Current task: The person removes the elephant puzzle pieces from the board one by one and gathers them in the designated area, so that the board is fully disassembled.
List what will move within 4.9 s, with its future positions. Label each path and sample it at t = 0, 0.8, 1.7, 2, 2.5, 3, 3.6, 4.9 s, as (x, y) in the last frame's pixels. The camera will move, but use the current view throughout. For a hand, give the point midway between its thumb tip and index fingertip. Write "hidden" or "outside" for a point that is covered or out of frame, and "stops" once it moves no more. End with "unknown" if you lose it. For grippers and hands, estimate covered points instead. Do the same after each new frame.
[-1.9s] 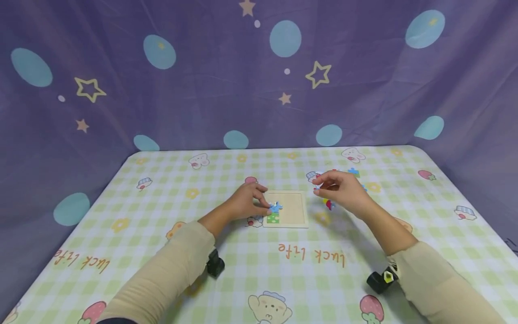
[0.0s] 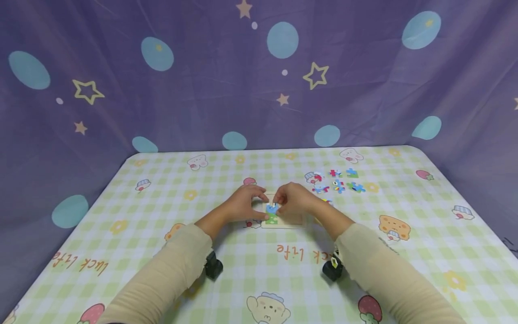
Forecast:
light blue puzzle piece: (273, 209) (276, 205) (296, 200) (308, 198) (323, 196) (336, 202) (345, 203) (348, 204)
right hand: (272, 210) (276, 203) (294, 197) (305, 195) (322, 194) (335, 196) (343, 202) (334, 192)

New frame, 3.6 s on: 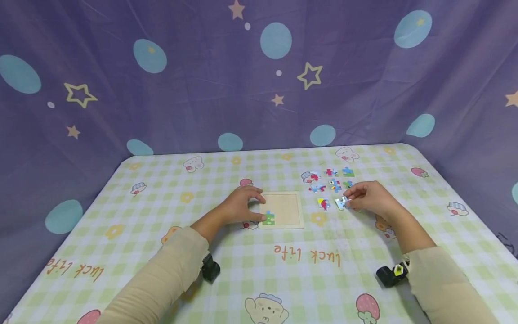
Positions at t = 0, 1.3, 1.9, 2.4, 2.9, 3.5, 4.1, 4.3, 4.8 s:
green corner puzzle piece: (269, 219) (269, 219) (269, 219) (269, 219) (269, 219) (269, 219) (269, 218) (270, 217) (279, 212)
right hand: (340, 201) (330, 191) (307, 198) (290, 201) (277, 207) (265, 217) (264, 217) (266, 213) (277, 206)

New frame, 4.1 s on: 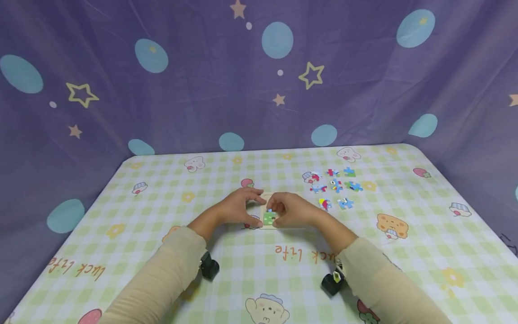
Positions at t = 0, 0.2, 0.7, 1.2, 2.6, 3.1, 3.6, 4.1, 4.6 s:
green corner puzzle piece: (270, 218) (271, 217) (280, 212) (295, 207) (343, 200) (357, 199) (362, 199) (366, 203) (367, 204)
right hand: (265, 217) (267, 213) (278, 206) (292, 201) (340, 192) (353, 191) (358, 192) (359, 196) (359, 196)

